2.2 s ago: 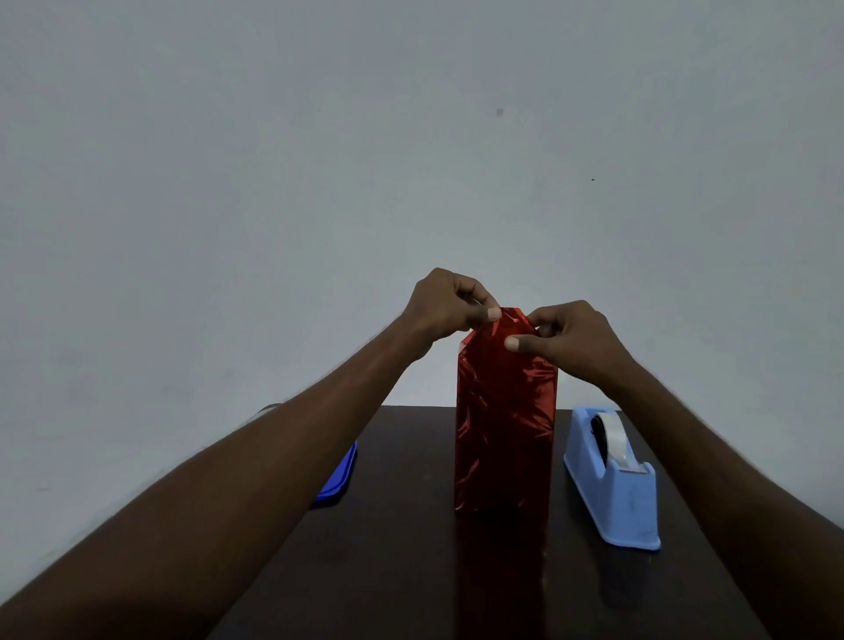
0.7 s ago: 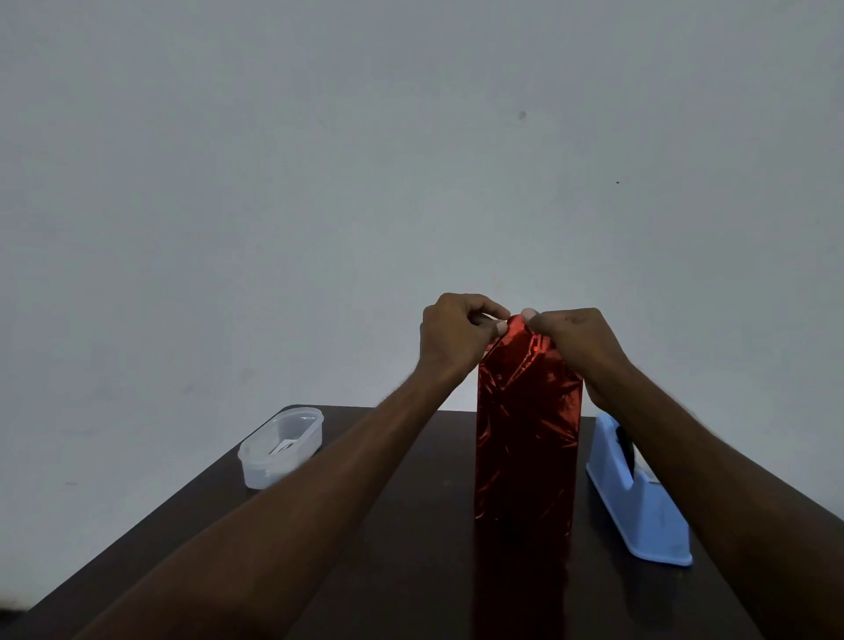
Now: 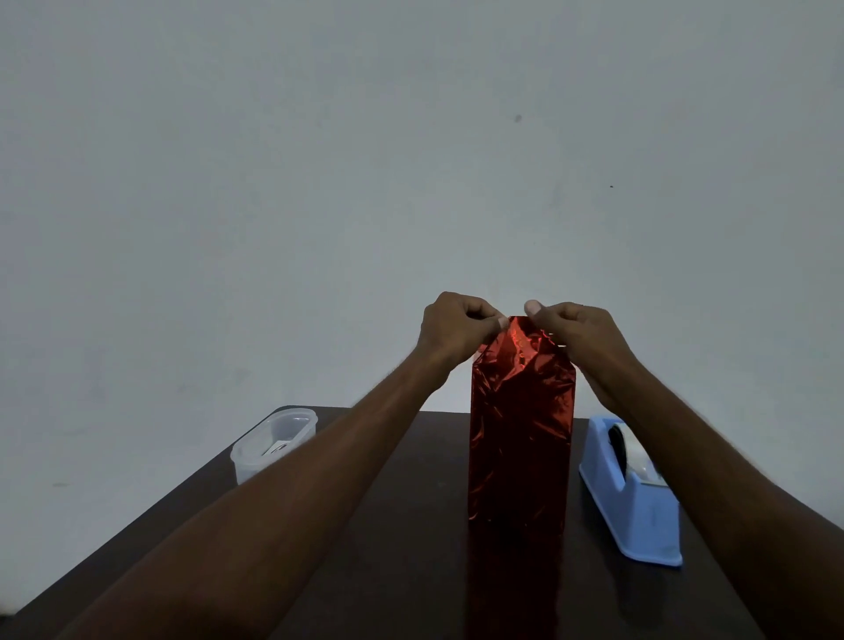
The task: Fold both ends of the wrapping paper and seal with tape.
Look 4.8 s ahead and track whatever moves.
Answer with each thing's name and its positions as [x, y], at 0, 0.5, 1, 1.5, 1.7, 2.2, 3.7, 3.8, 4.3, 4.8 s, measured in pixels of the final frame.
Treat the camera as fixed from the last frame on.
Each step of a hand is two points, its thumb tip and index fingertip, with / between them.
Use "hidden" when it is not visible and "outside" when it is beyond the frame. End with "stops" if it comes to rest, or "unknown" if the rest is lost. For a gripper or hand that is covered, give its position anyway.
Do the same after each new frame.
left hand: [503, 321]/[504, 326] [497, 318]/[497, 324] [497, 322]/[495, 330] [498, 332]/[495, 338] [494, 334]/[491, 340] [496, 344]/[491, 352] [465, 332]/[494, 330] [493, 329]/[518, 325] [539, 399]/[529, 349] [533, 413]/[529, 350]
right hand: [524, 301]/[525, 324] [549, 347]/[551, 356] [550, 348]/[558, 359] [546, 354]/[552, 362] [541, 350]/[548, 360] [548, 355]/[551, 359] [554, 358]/[527, 352] [552, 358]/[527, 352] [559, 360]/[537, 347] [664, 460]/[671, 455]

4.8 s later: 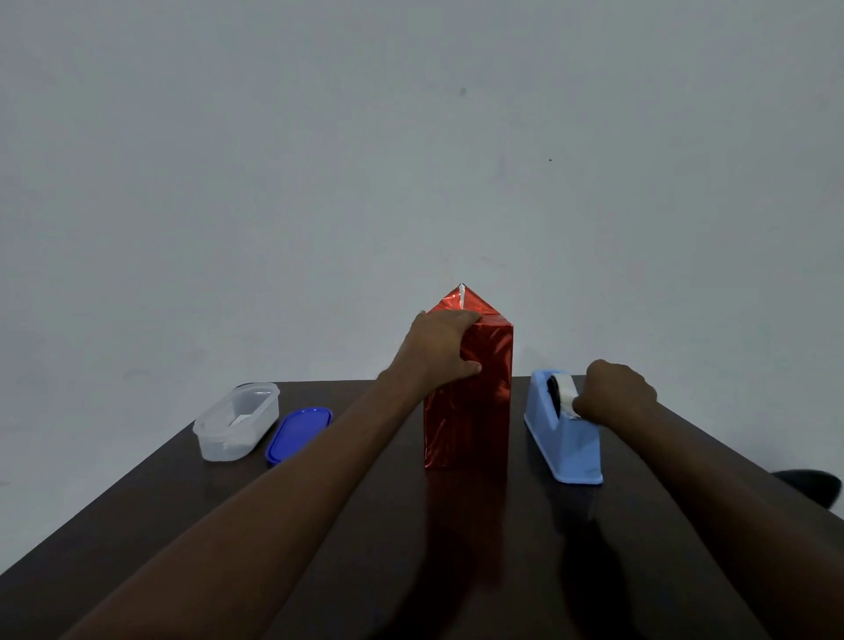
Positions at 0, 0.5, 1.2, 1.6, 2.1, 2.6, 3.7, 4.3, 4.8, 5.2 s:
right hand: [592, 400]/[597, 395] [580, 396]/[585, 398] [596, 425]/[591, 446] [596, 438]/[590, 451] [591, 434]/[587, 448] [508, 289]/[524, 301] [489, 323]/[496, 330] [490, 324]/[497, 331] [553, 345]/[554, 355] [596, 403]/[592, 399]

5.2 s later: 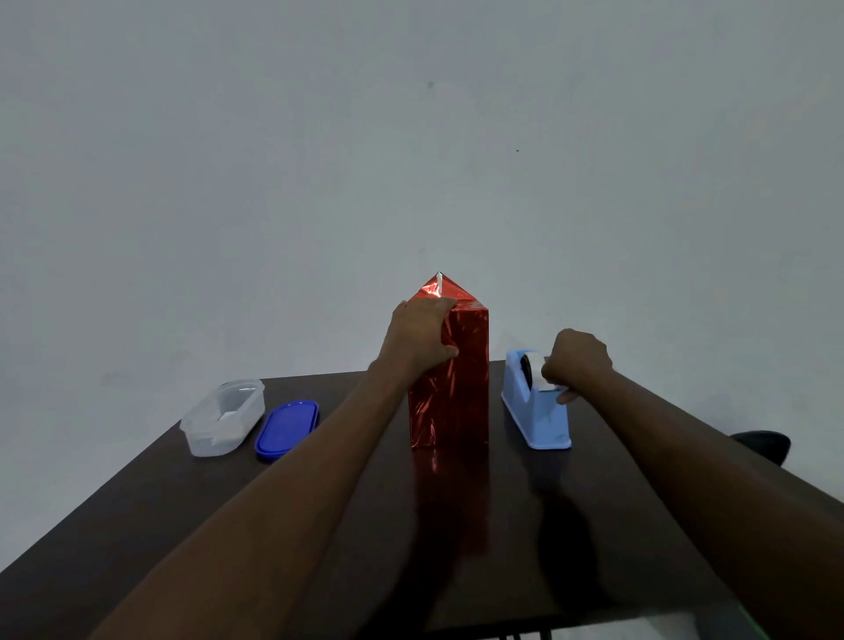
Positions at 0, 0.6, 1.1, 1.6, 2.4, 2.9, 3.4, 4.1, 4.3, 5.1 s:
left hand: [457, 352]/[452, 297] [457, 352]/[451, 298] [457, 351]/[452, 297] [457, 352]/[451, 297] [459, 338]/[453, 298] [440, 331]/[424, 308] [440, 337]/[426, 306] [439, 339]/[426, 303] [437, 338]/[422, 313] [424, 286]/[403, 302]
right hand: [561, 375]/[557, 371] [544, 362]/[533, 364] [558, 394]/[556, 410] [558, 410]/[560, 419] [463, 271]/[465, 274] [448, 285]/[451, 291] [440, 303]/[450, 293] [426, 299]/[457, 306] [428, 291]/[450, 304] [444, 295]/[451, 309]

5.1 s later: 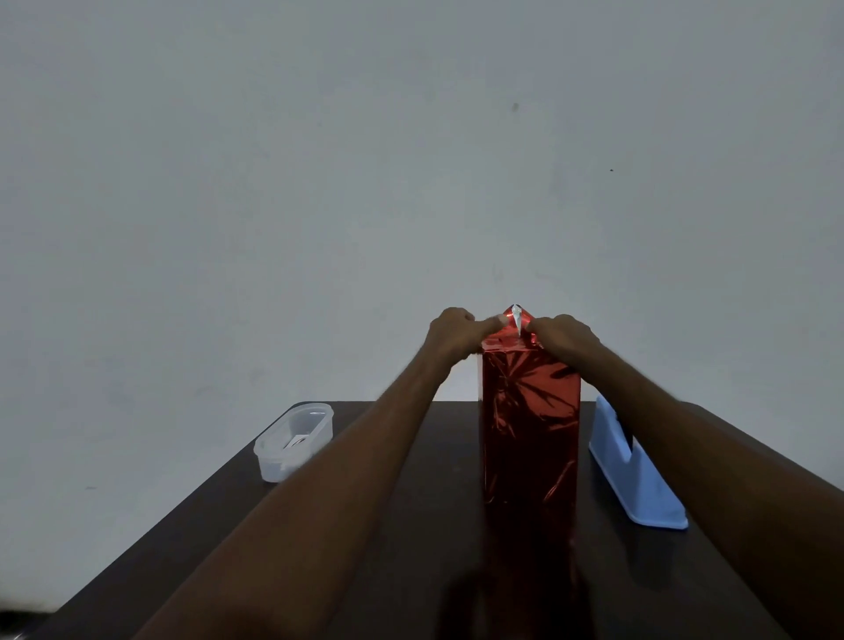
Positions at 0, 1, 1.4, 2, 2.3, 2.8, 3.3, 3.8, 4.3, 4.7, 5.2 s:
box wrapped in red foil paper: [530, 420] [497, 418] [501, 412] [502, 414] [503, 416] [503, 415] [501, 419] [527, 416] [534, 419] stops
left hand: [507, 321]/[482, 337] [506, 323]/[497, 334] [495, 322]/[493, 316] [501, 323]/[496, 321] [500, 333]/[496, 330] [472, 332]/[496, 328] [506, 360]/[498, 330] [536, 379]/[520, 334] [544, 381]/[528, 333] stops
right hand: [528, 331]/[535, 346] [515, 363]/[528, 346] [531, 359]/[518, 342] [523, 333]/[523, 348] [528, 329]/[522, 338] [533, 332]/[513, 331] [535, 337]/[512, 336] [619, 405]/[629, 403] [671, 440]/[670, 435] [655, 426]/[663, 431] [675, 435]/[674, 441]

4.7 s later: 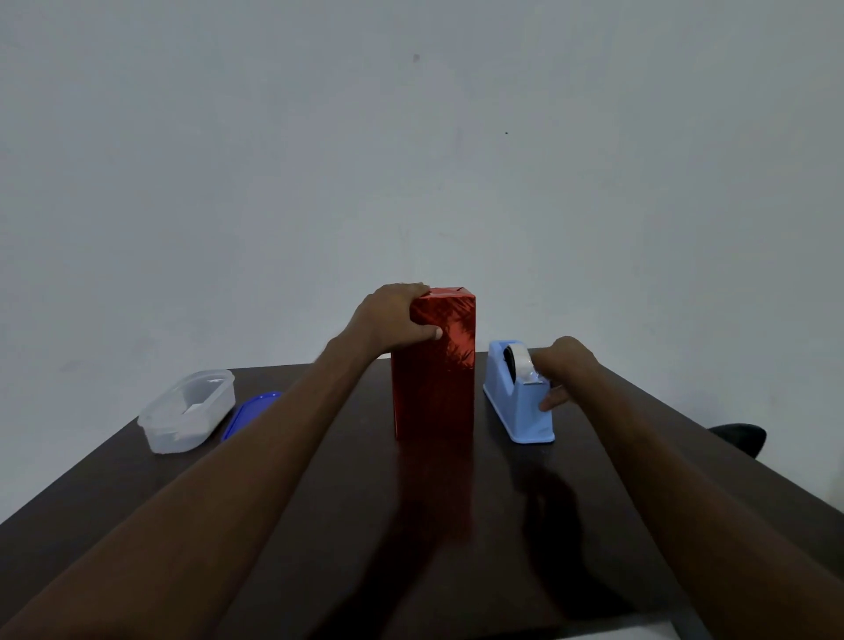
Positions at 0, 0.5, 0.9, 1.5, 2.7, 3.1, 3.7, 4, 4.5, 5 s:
left hand: [439, 330]/[427, 284] [440, 333]/[426, 286] [434, 331]/[430, 289] [434, 332]/[431, 288] [431, 333]/[423, 280] [431, 336]/[418, 280] [428, 336]/[418, 280] [428, 338]/[419, 279] [438, 332]/[436, 283] [450, 322]/[421, 306]
right hand: [532, 362]/[537, 365] [546, 368]/[546, 373] [541, 380]/[544, 393] [539, 406]/[542, 417] [437, 260]/[460, 272] [429, 277]/[452, 277] [435, 286]/[459, 284] [436, 290]/[450, 305] [445, 294]/[443, 308] [452, 279]/[449, 301]

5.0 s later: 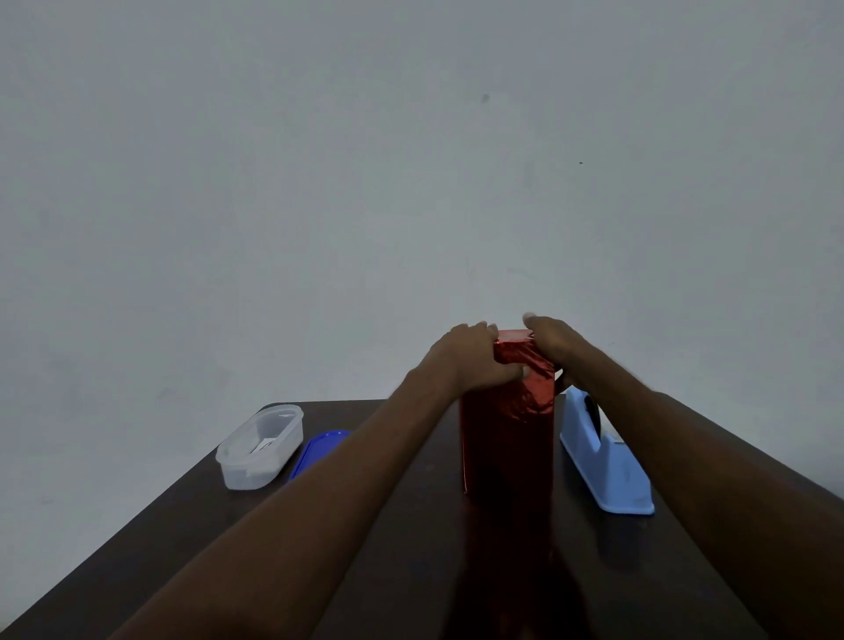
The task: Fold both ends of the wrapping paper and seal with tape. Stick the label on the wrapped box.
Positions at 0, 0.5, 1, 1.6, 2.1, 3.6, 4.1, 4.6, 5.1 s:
box wrapped in red foil paper: [508, 413] [502, 410] [491, 412] [459, 461] [456, 467] stops
white label with pink oval design: hidden hidden hidden hidden hidden hidden [250, 412] [351, 408] [448, 376]
left hand: [527, 369]/[493, 349] [497, 363]/[456, 307] [476, 435]/[452, 396] [439, 443]/[418, 471] [289, 420]/[285, 414] [243, 412]/[260, 405] [248, 403]/[250, 397] [339, 396]/[345, 373] [419, 391]/[414, 386]
right hand: [526, 320]/[523, 343] [560, 317]/[547, 346] [518, 404]/[527, 409] [487, 437]/[502, 473] [309, 453]/[343, 429] [256, 495]/[294, 459] [271, 468]/[295, 444] [371, 395]/[375, 394] [470, 375]/[477, 373]

